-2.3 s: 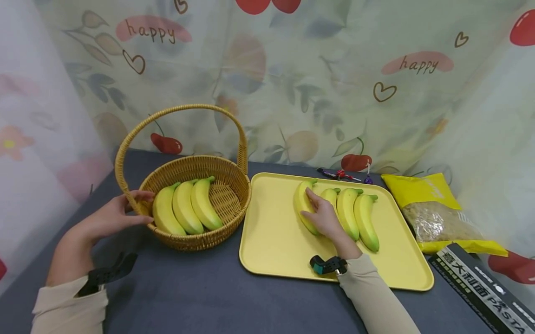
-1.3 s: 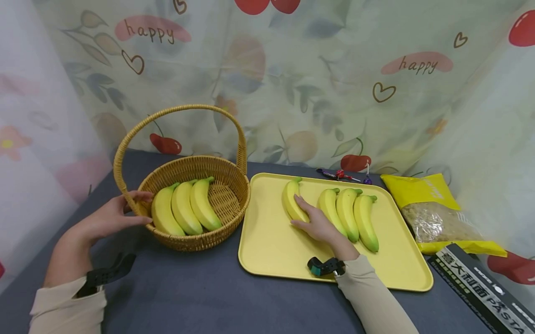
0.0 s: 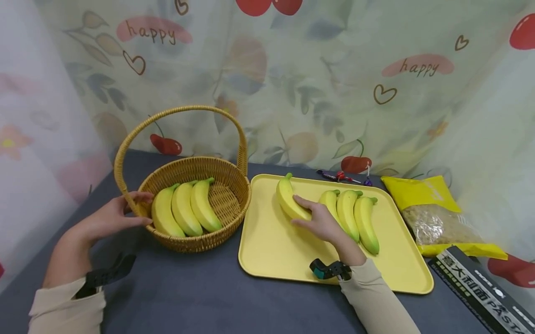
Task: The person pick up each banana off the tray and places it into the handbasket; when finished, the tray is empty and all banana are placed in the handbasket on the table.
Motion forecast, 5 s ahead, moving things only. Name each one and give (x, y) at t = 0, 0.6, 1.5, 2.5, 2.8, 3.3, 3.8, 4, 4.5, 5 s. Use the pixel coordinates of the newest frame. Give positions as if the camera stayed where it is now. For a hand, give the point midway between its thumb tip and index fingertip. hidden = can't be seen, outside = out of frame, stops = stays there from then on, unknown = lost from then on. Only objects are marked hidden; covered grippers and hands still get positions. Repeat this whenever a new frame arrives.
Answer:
yellow banana: (288, 201) (284, 198) (260, 203) (192, 195) (185, 194) (170, 198) (160, 207) stops
right hand: (292, 205) (290, 205) (267, 210) (201, 196) (192, 194) (177, 197) (171, 203) (171, 210) (172, 211) (190, 195)

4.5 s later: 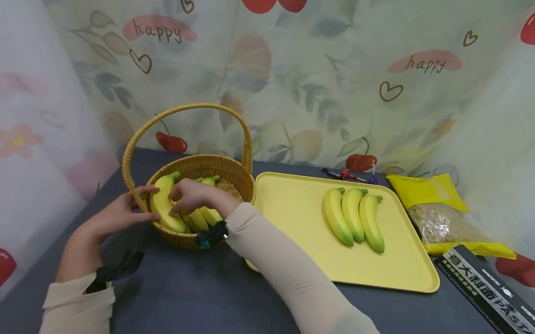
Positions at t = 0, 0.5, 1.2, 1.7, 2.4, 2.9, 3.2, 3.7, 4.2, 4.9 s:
yellow banana: (334, 217) (334, 217) (334, 217) (334, 217) (333, 218) (323, 213) (319, 211) (318, 210) (316, 207) (309, 204)
right hand: (178, 208) (196, 192) (252, 185) (298, 189) (329, 192) (321, 204) (316, 206) (316, 207) (315, 204) (308, 202)

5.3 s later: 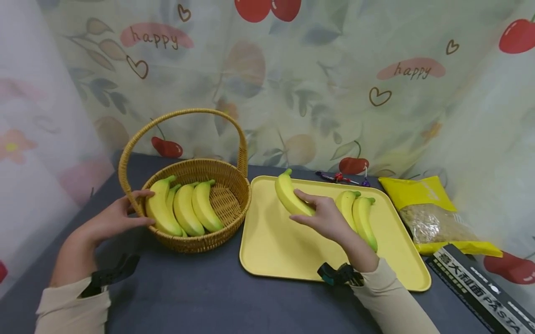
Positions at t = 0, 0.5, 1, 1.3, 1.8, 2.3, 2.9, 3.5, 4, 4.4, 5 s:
yellow banana: (289, 199) (243, 203) (210, 192) (198, 189) (184, 189) (179, 198) (178, 203) stops
right hand: (290, 202) (251, 209) (215, 196) (202, 193) (188, 190) (181, 193) (192, 195) (192, 197) (193, 195) (217, 192) (267, 195)

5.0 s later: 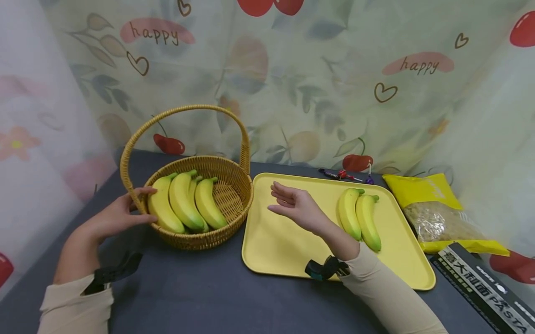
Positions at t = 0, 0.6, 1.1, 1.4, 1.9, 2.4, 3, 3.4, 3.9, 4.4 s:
yellow banana: (347, 213) (347, 213) (347, 213) (347, 213) (346, 214) (344, 213) (327, 208) (328, 208) (326, 206) (322, 199)
right hand: (270, 193) (308, 199) (338, 194) (349, 193) (347, 200) (342, 205) (328, 215) (328, 213) (329, 212) (326, 207)

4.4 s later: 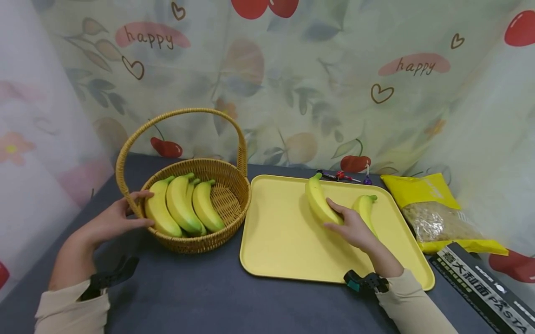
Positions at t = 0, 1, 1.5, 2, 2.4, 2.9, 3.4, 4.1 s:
yellow banana: (318, 202) (260, 208) (226, 196) (204, 192) (197, 201) stops
right hand: (324, 209) (273, 215) (238, 201) (213, 193) (208, 204) (211, 197) (211, 198) (227, 186)

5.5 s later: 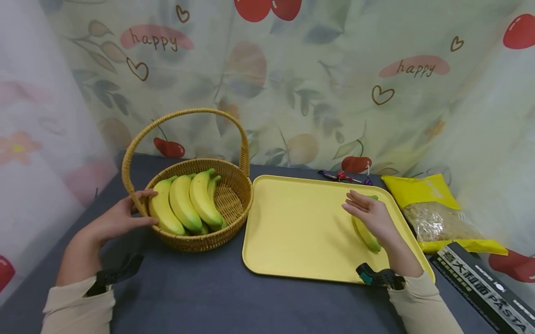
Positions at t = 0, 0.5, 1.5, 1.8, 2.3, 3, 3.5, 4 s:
yellow banana: (361, 225) (364, 221) (362, 216) (362, 217) (358, 213) (330, 205) (296, 203) (261, 197)
right hand: (344, 195) (367, 199) (358, 214) (358, 214) (355, 210) (330, 206) (301, 208) (268, 202)

